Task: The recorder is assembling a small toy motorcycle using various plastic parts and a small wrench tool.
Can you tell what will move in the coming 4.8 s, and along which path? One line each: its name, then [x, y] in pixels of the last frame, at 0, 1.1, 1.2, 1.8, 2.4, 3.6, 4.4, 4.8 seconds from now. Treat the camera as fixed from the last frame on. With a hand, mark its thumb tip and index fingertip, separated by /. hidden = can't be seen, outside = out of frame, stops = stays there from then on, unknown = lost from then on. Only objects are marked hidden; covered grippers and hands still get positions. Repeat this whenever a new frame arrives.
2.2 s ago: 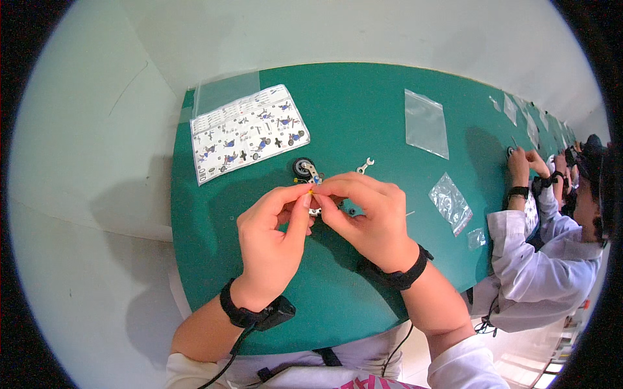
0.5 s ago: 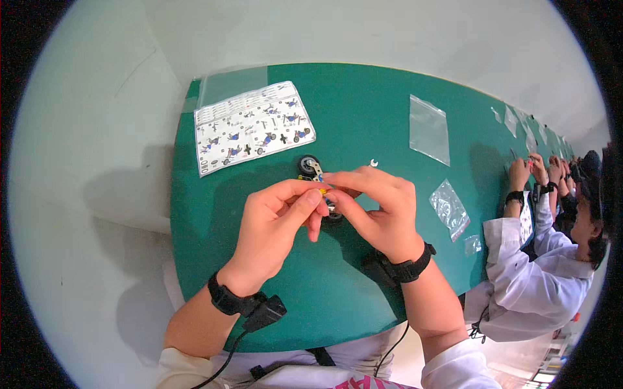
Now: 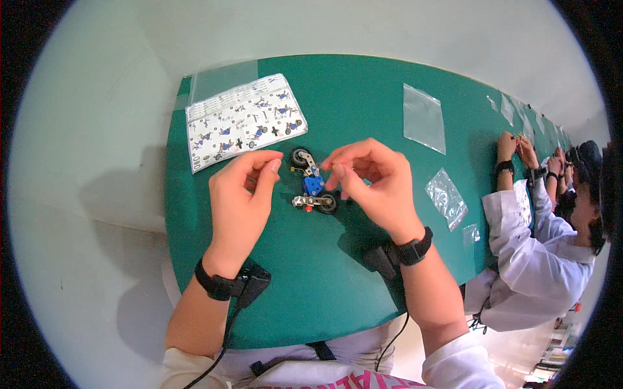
left hand: [280, 165]/[283, 160] [308, 193]/[301, 183] [307, 193]/[302, 183] [302, 184]/[301, 179] [302, 183]/[303, 176] [301, 181]/[302, 178] [308, 177]/[305, 167] [310, 180]/[311, 171]
right hand: [336, 173]/[337, 167] [328, 191]/[326, 187] [327, 191]/[326, 187] [322, 183]/[323, 179] [324, 184]/[325, 180] [326, 183]/[325, 176] [333, 171]/[331, 164] [327, 170]/[320, 172]

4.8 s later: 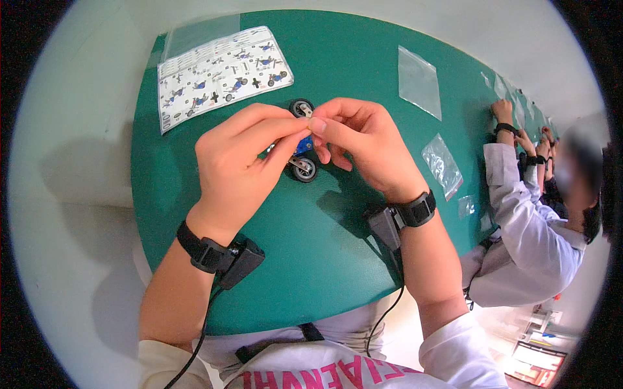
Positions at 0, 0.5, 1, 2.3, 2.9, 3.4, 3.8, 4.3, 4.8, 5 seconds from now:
blue and silver toy motorcycle: [303, 145] [303, 145] [303, 145] [291, 147] [292, 147] [291, 143] [296, 154] [301, 163] stops
small yellow plastic piece: [310, 125] [317, 145] hidden hidden [303, 141] hidden hidden hidden hidden hidden
left hand: [295, 133]/[298, 122] [301, 144]/[306, 135] [296, 135]/[294, 133] [283, 170]/[282, 137] [290, 167]/[283, 139] [288, 158]/[278, 135] [203, 165]/[195, 164] [206, 168]/[200, 162] [208, 151]/[201, 146] [202, 133]/[197, 124]
right hand: [316, 122]/[307, 126] [321, 138]/[318, 142] [321, 132]/[320, 125] [310, 141]/[312, 132] [323, 142]/[315, 135] [323, 151]/[309, 141] [313, 140]/[311, 132] [309, 155]/[305, 155] [327, 136]/[317, 135] [331, 122]/[326, 126]

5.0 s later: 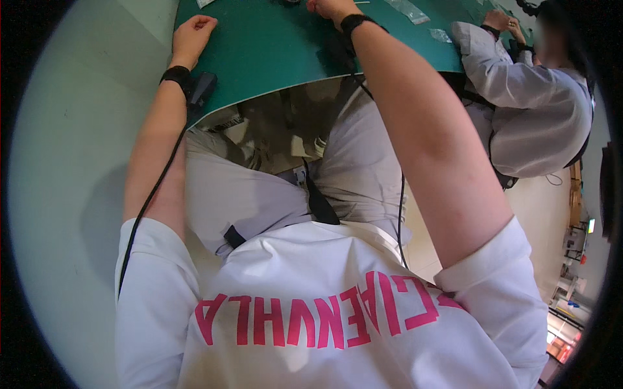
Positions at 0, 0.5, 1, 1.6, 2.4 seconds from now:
left hand: [215, 19]/[211, 19] [209, 17]/[208, 17] [208, 23]/[205, 23] [199, 29]/[197, 31] [189, 29]/[187, 30]
right hand: outside outside outside/[323, 5] [315, 3]/[310, 10] outside/[303, 7]

